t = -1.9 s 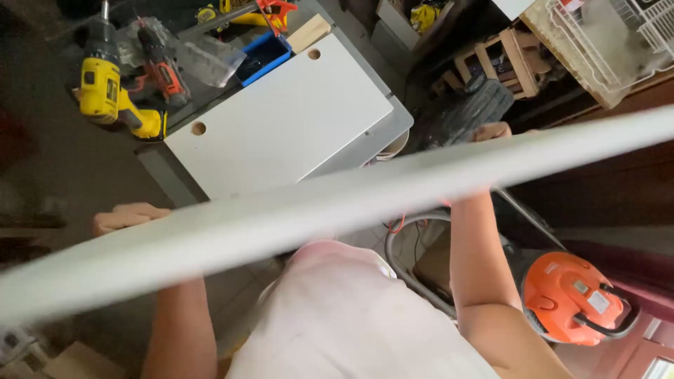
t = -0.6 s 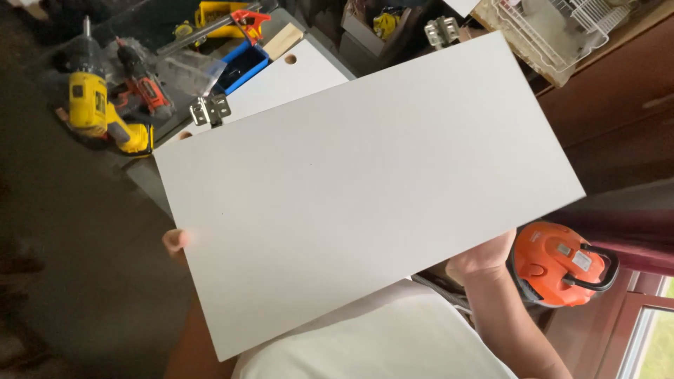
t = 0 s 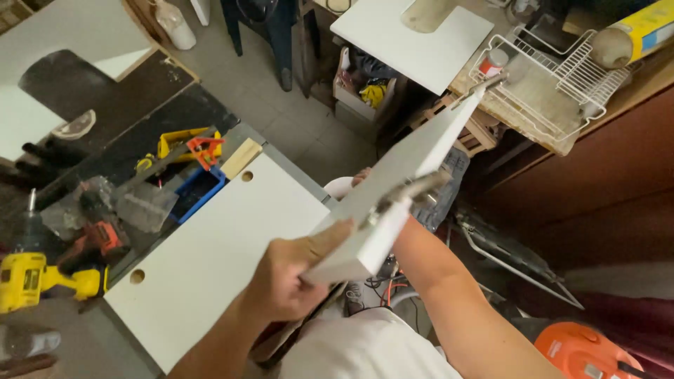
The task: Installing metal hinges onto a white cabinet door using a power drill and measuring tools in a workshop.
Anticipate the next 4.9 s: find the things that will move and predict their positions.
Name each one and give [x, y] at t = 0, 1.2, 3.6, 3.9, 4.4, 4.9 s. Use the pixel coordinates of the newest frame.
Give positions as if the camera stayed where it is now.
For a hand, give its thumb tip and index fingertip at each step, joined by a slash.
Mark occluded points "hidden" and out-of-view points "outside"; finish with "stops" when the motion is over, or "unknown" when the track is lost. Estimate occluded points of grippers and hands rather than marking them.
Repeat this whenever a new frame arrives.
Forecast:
white cabinet door with metal hinges: [405, 174] [358, 94] hidden hidden hidden [323, 124]
white cabinet door with two round holes: [211, 263] [211, 263] [211, 263] [211, 263] [186, 262] [205, 252]
left hand: [333, 276]/[341, 246] [338, 138]/[328, 139] [324, 218]/[326, 226] [298, 259]/[302, 264] [179, 354]/[165, 364] [177, 319]/[161, 342]
right hand: [430, 167]/[393, 170] [407, 160]/[391, 150] [418, 81]/[420, 82] [369, 156]/[371, 155] [314, 194]/[320, 185] [297, 201]/[319, 186]

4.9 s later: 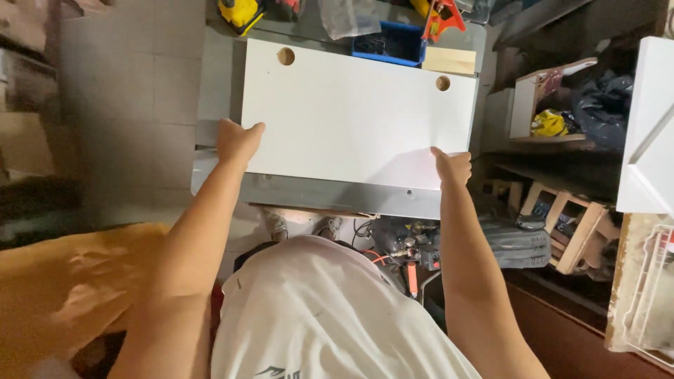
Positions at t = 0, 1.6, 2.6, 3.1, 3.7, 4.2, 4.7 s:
white cabinet door with two round holes: [358, 116] [404, 152] [336, 193] [319, 176] [318, 181] [313, 178] [292, 157]
left hand: [268, 129]/[235, 127] [336, 208]/[342, 187] [313, 250]/[311, 248] [302, 234]/[299, 237] [274, 245]/[273, 239] [223, 117]/[219, 99] [243, 93]/[249, 96]

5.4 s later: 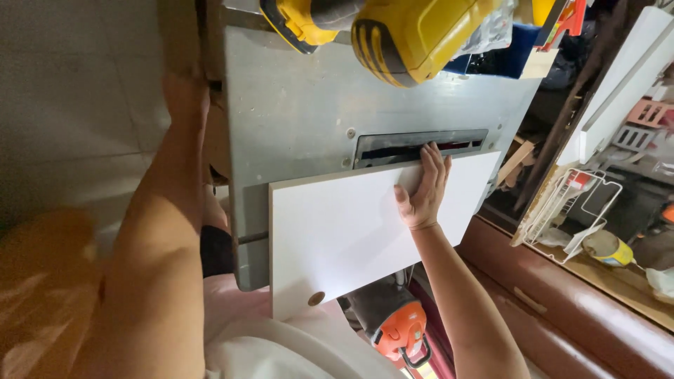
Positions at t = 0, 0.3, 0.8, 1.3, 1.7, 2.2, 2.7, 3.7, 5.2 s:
white cabinet door with two round holes: [379, 226] [378, 228] [390, 232] [387, 208] [499, 276] [537, 229] [494, 260] [424, 181] [424, 182]
left hand: [200, 67]/[203, 81] [206, 101]/[203, 127] [181, 72]/[173, 84] [267, 322]/[248, 298] [342, 378]/[337, 345] outside/[458, 325] [338, 314]/[326, 290] [317, 250]/[279, 225] outside
right hand: [396, 192]/[421, 150] [395, 193]/[419, 152] [403, 191]/[427, 150] [469, 237]/[478, 227] [564, 254]/[561, 232] outside/[658, 158] [603, 235]/[596, 236] [466, 194]/[477, 184] [345, 168]/[384, 120]

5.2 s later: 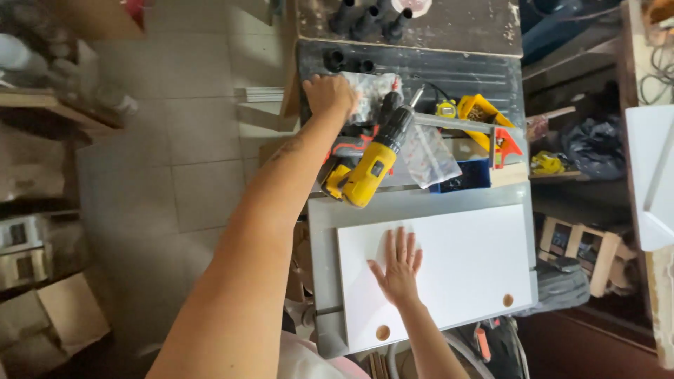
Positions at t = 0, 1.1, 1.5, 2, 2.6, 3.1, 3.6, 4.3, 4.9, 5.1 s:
clear plastic bag of hinges: [366, 95] [364, 247] [453, 352] outside outside outside outside outside outside outside
left hand: [361, 94]/[342, 93] [312, 248]/[307, 259] [433, 370]/[419, 352] outside outside outside outside outside outside outside
right hand: [371, 262]/[391, 231] [418, 272]/[401, 260] [458, 352]/[457, 358] outside/[436, 372] outside outside outside outside outside outside

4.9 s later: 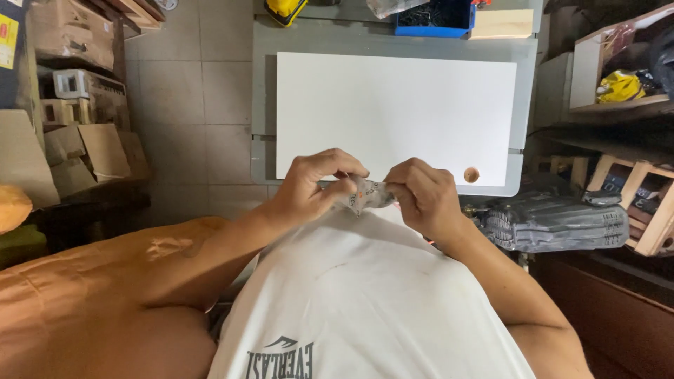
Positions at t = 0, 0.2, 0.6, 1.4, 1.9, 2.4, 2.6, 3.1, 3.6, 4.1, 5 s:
clear plastic bag of hinges: [366, 195] [367, 193] [376, 176] [372, 202] [366, 209] [370, 195] [373, 197] [381, 194] [379, 211] [373, 223] [382, 215]
left hand: [362, 185]/[366, 178] [368, 197]/[366, 190] [372, 192]/[369, 191] [365, 205]/[359, 211] [365, 206]/[368, 208] [359, 199]/[345, 219] [365, 198]/[359, 201] [379, 220]/[366, 215] [369, 240]/[358, 244] [349, 260]/[337, 276] [368, 256]/[359, 269]
right hand: [388, 179]/[388, 186] [395, 176]/[393, 183] [375, 188]/[390, 175] [387, 221]/[391, 224] [375, 220]/[371, 213] [383, 214]/[378, 222] [386, 208]/[380, 209] [383, 210]/[382, 207] [383, 237]/[383, 239] [407, 288]/[400, 284] [387, 278]/[395, 276]

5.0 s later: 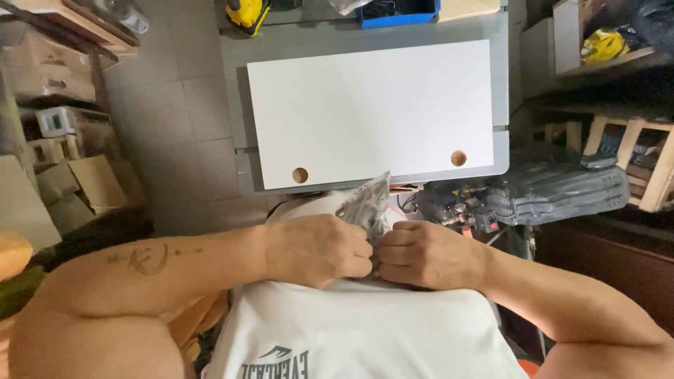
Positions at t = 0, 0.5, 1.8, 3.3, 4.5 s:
clear plastic bag of hinges: [368, 214] [367, 226] [350, 213] [354, 195] [346, 219]
left hand: [359, 257]/[352, 271] [364, 236]/[351, 241] [348, 235]/[345, 234] [356, 193]/[340, 208] [352, 206]/[352, 230]
right hand: [379, 277]/[389, 274] [376, 238]/[364, 220] [370, 229]/[388, 213] [366, 206]/[375, 205] [365, 225]/[377, 229]

